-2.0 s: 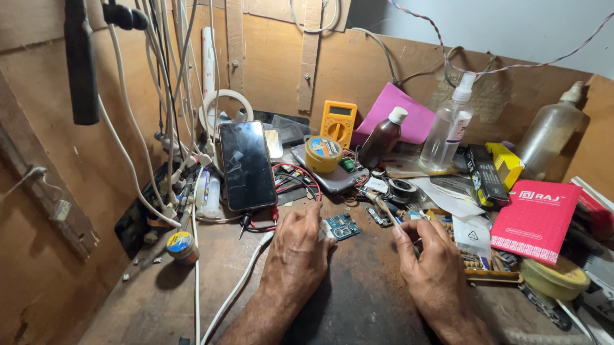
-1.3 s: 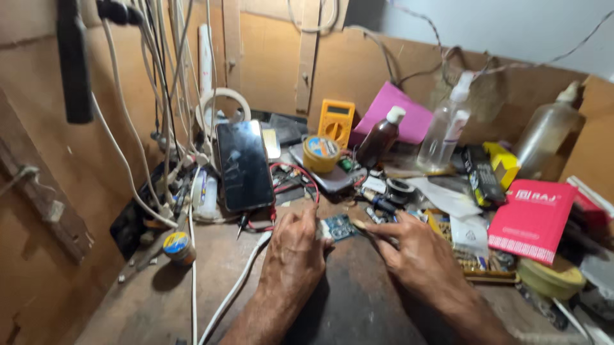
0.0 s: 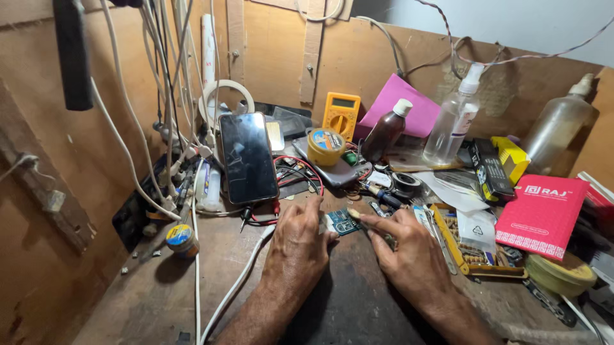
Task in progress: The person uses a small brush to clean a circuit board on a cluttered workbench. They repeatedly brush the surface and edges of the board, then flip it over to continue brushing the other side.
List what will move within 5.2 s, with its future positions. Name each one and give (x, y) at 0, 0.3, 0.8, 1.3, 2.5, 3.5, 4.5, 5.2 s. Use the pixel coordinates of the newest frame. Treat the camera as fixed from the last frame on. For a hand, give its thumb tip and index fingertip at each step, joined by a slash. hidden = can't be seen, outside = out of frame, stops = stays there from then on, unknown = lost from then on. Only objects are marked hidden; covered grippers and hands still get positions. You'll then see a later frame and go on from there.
small toothbrush-style cleaning brush: (363, 219) (366, 220) (369, 225) (374, 220) (369, 215) (377, 221) stops
right hand: (371, 234)/(365, 216) (374, 233)/(368, 217) (378, 238)/(370, 221) (380, 232)/(378, 217) (375, 229)/(372, 210) (377, 227)/(381, 216) (379, 228)/(388, 216) (380, 229)/(388, 218)

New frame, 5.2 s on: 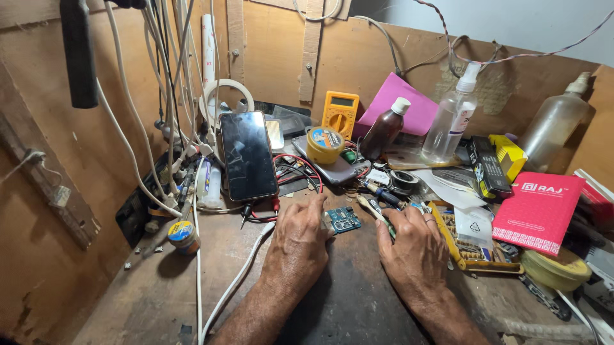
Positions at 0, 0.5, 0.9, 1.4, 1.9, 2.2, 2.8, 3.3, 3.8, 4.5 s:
small blue-green circuit board: (341, 220) (340, 219) (339, 220) (337, 220) (336, 216) (330, 219) (331, 221) (332, 222) (326, 223) (325, 224)
small toothbrush-style cleaning brush: (377, 214) (376, 213) (364, 209) (347, 225) (354, 216) (350, 217) (363, 214) (387, 218) hidden hidden
left hand: (327, 232)/(320, 196) (327, 230)/(317, 194) (334, 230)/(318, 190) (328, 231)/(314, 189) (331, 226)/(316, 183) (321, 235)/(308, 194) stops
right hand: (380, 225)/(387, 214) (379, 225)/(386, 214) (372, 218)/(374, 212) (351, 238)/(347, 219) (360, 230)/(358, 216) (358, 238)/(356, 221) (366, 223)/(367, 208) (391, 228)/(400, 222) (341, 208)/(342, 202) (332, 202)/(335, 202)

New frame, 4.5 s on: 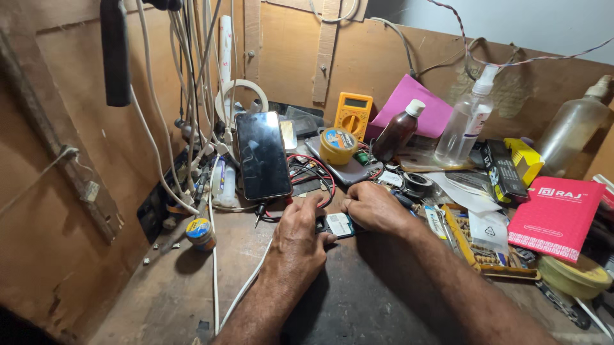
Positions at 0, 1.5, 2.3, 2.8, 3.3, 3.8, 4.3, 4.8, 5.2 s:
small blue-green circuit board: (338, 225) (343, 216) (353, 216) (354, 219) (344, 217) stops
small toothbrush-style cleaning brush: hidden hidden (407, 236) (410, 217) (346, 208) (356, 211) (353, 214) stops
left hand: (330, 236)/(318, 196) (336, 236)/(323, 193) (338, 234)/(327, 189) (338, 234)/(324, 189) (337, 234)/(319, 188) (334, 228)/(312, 181) (336, 228)/(309, 178) (336, 232)/(310, 181) (335, 234)/(312, 183)
right hand: (345, 204)/(348, 204) (358, 200)/(361, 208) (419, 243)/(435, 235) (430, 228)/(433, 229) (353, 226)/(347, 210) (357, 230)/(350, 215) (360, 229)/(357, 217) stops

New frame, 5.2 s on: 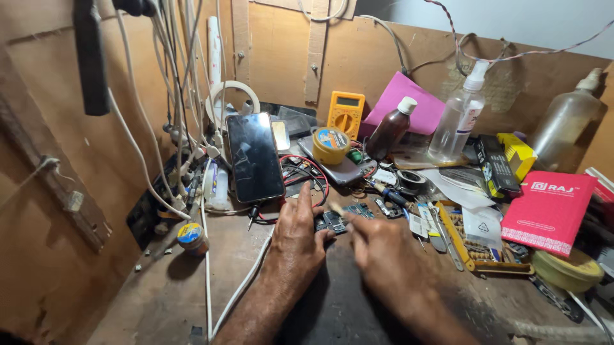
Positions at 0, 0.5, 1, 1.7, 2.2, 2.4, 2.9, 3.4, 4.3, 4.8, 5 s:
small toothbrush-style cleaning brush: (342, 213) (351, 212) (347, 228) (348, 235) (357, 230) (354, 230) (353, 217) (335, 222) (332, 219) (340, 224) (338, 223)
right hand: (355, 226)/(350, 212) (354, 227)/(349, 215) (356, 244)/(348, 226) (361, 250)/(357, 232) (358, 244)/(356, 229) (359, 242)/(355, 227) (357, 236)/(354, 224) (345, 232)/(343, 219) (344, 227)/(341, 216) (352, 236)/(349, 221) (354, 237)/(347, 222)

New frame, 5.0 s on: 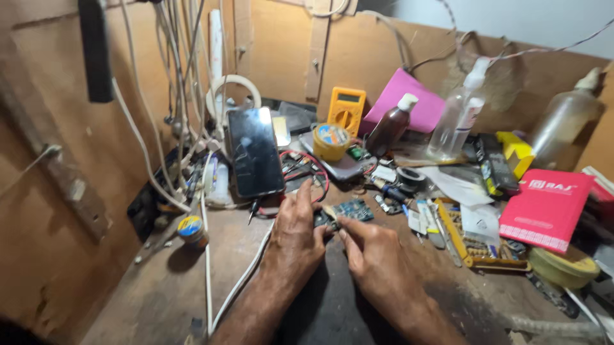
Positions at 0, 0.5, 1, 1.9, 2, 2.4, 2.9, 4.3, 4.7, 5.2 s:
small toothbrush-style cleaning brush: (336, 218) (334, 219) (346, 222) (361, 220) (358, 217) (363, 215) (356, 217) (335, 220) (349, 215) (348, 206)
right hand: (352, 232)/(345, 216) (348, 233)/(344, 215) (354, 239)/(350, 223) (366, 232)/(363, 218) (366, 239)/(362, 221) (366, 237)/(363, 216) (370, 235)/(365, 216) (347, 230)/(344, 219) (346, 233)/(344, 220) (346, 225)/(344, 213)

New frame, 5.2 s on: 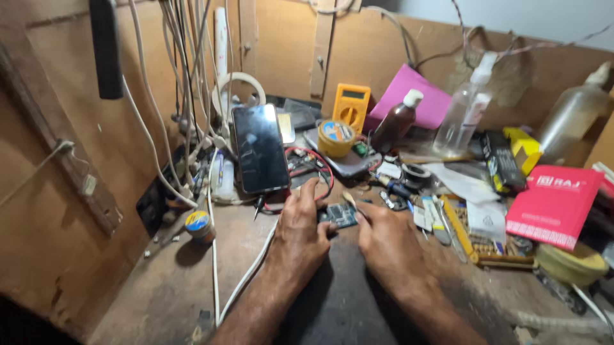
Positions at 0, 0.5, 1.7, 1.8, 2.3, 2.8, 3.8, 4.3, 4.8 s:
small toothbrush-style cleaning brush: (356, 206) (348, 210) (353, 227) (357, 225) (360, 229) (373, 223) (356, 214) stops
right hand: (354, 224)/(351, 212) (352, 217)/(349, 207) (366, 239)/(361, 223) (362, 236)/(359, 222) (362, 249)/(360, 230) (376, 238)/(378, 221) (362, 234)/(359, 214) (362, 237)/(361, 220) (363, 234)/(362, 218)

